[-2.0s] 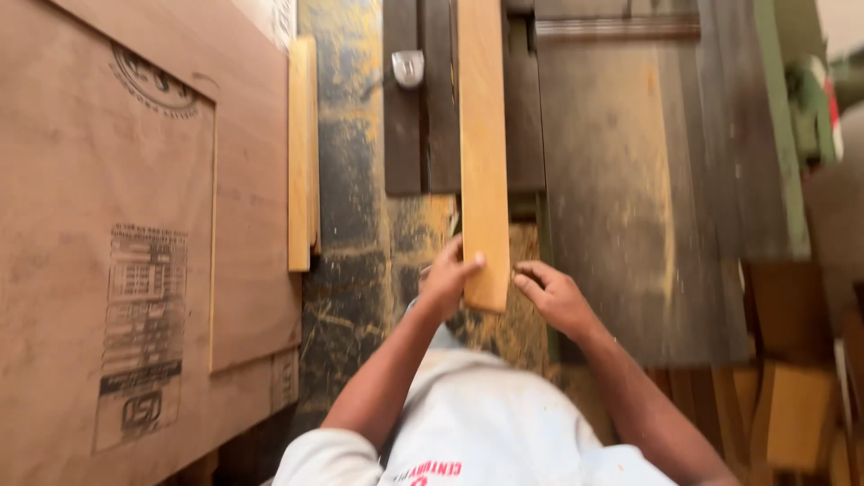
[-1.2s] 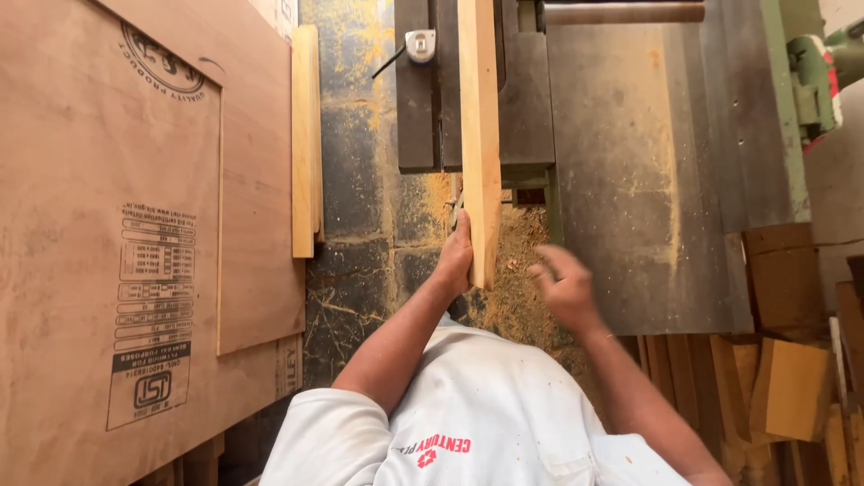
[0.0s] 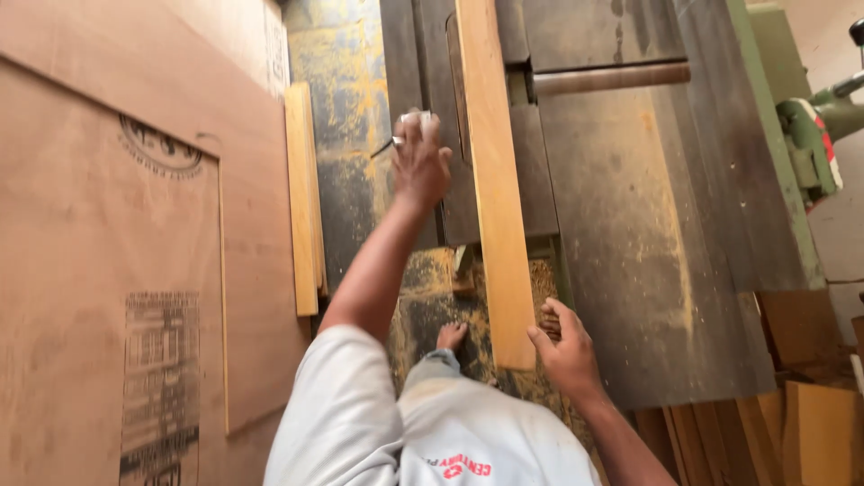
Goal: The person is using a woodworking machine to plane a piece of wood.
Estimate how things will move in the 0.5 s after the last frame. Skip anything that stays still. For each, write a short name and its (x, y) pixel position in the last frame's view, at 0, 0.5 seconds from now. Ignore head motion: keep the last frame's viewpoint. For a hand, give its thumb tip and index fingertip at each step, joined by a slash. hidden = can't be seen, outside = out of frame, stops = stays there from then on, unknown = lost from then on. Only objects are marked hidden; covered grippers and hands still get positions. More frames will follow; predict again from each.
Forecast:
white tape measure: (413, 128) (488, 224)
left hand: (443, 151)/(435, 122) (491, 235)/(496, 170)
right hand: (532, 327)/(549, 299) (512, 260)/(517, 237)

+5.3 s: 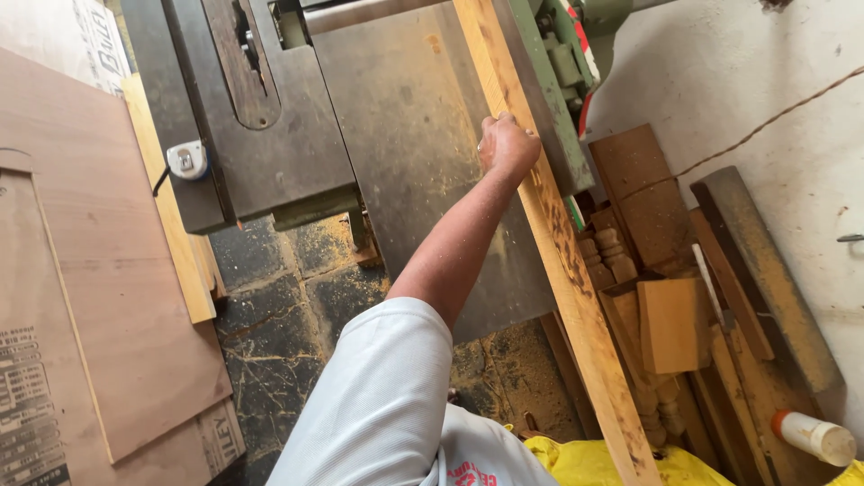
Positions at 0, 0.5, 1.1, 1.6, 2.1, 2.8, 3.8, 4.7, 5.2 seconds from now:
long light wooden plank: (547, 209) (534, 168) (516, 117) (501, 87) (488, 43) outside outside outside outside
left hand: (529, 134)/(514, 124) (515, 89)/(499, 80) (507, 61)/(494, 64) (545, 183)/(515, 157) (533, 139)/(504, 114) (498, 36)/(480, 28) (493, 42)/(483, 29) (284, 125)/(272, 100) (232, 142)/(203, 126)

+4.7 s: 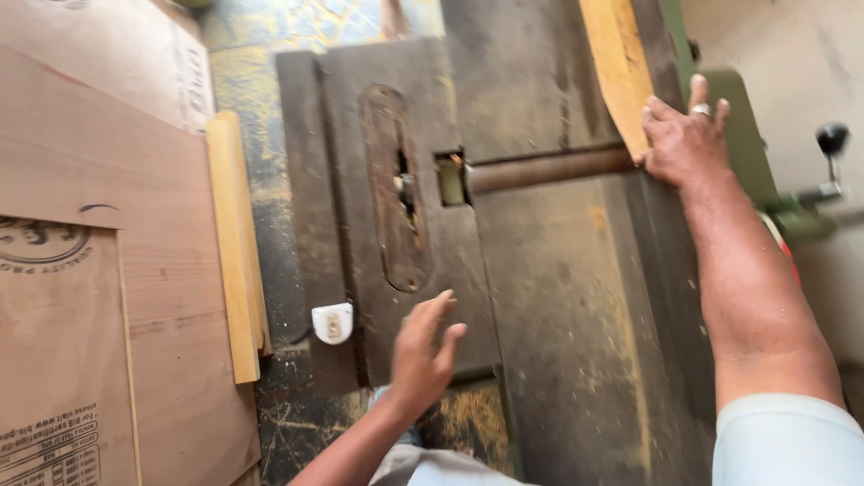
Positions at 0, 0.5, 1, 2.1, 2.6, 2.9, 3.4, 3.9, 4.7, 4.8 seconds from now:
long light wooden plank: (610, 34) outside (414, 186) (505, 388) (527, 436) (527, 436) (527, 436) (527, 436) (542, 370) (536, 361)
white tape measure: (332, 323) (332, 323) (332, 323) (319, 308) (336, 299) stops
left hand: (457, 327)/(447, 294) (378, 310)/(348, 285) (444, 381)/(397, 341) (352, 326)/(333, 304) (400, 376)/(382, 372) (366, 344)/(380, 356) outside outside stops
right hand: (636, 161)/(643, 112) (546, 66)/(548, 46) (441, 430)/(455, 425) outside outside outside outside outside outside outside

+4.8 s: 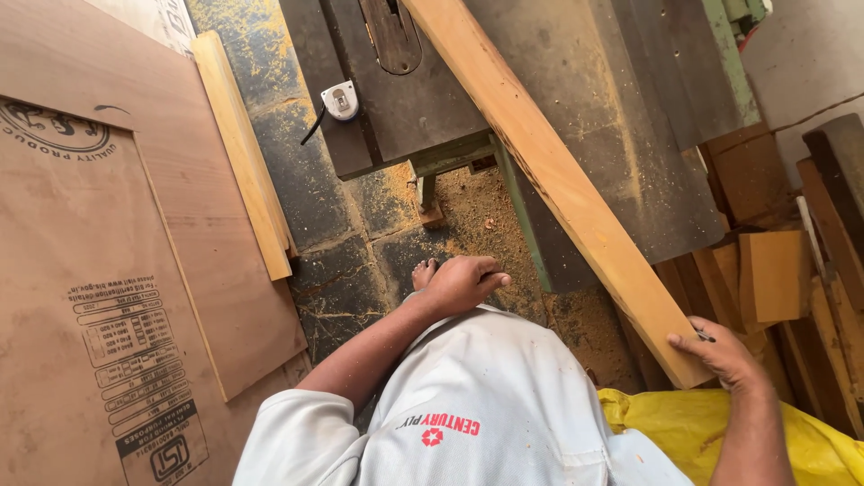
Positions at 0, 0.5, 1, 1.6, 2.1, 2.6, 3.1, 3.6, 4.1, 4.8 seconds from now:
long light wooden plank: (540, 155) (518, 140) (519, 138) (483, 138) (463, 182) (386, 225) (276, 344) (273, 409) (214, 314) (216, 259)
dark pencil: (703, 333) (688, 329) (696, 339) (644, 306) (562, 324) hidden hidden hidden hidden (398, 322)
left hand: (509, 282)/(499, 280) (518, 281)/(505, 279) (500, 268)/(490, 269) (547, 281)/(537, 272) (529, 308)/(522, 287) (421, 400)/(410, 353) outside outside (322, 431)/(320, 423) (303, 422)/(303, 415)
right hand: (668, 338)/(686, 322) (639, 336)/(675, 320) (657, 346)/(678, 318) (593, 328)/(628, 294) (535, 324)/(523, 320) (434, 260)/(400, 265) (282, 323)/(279, 321) (303, 372)/(323, 366) (295, 320)/(312, 321) (387, 328)/(400, 317)

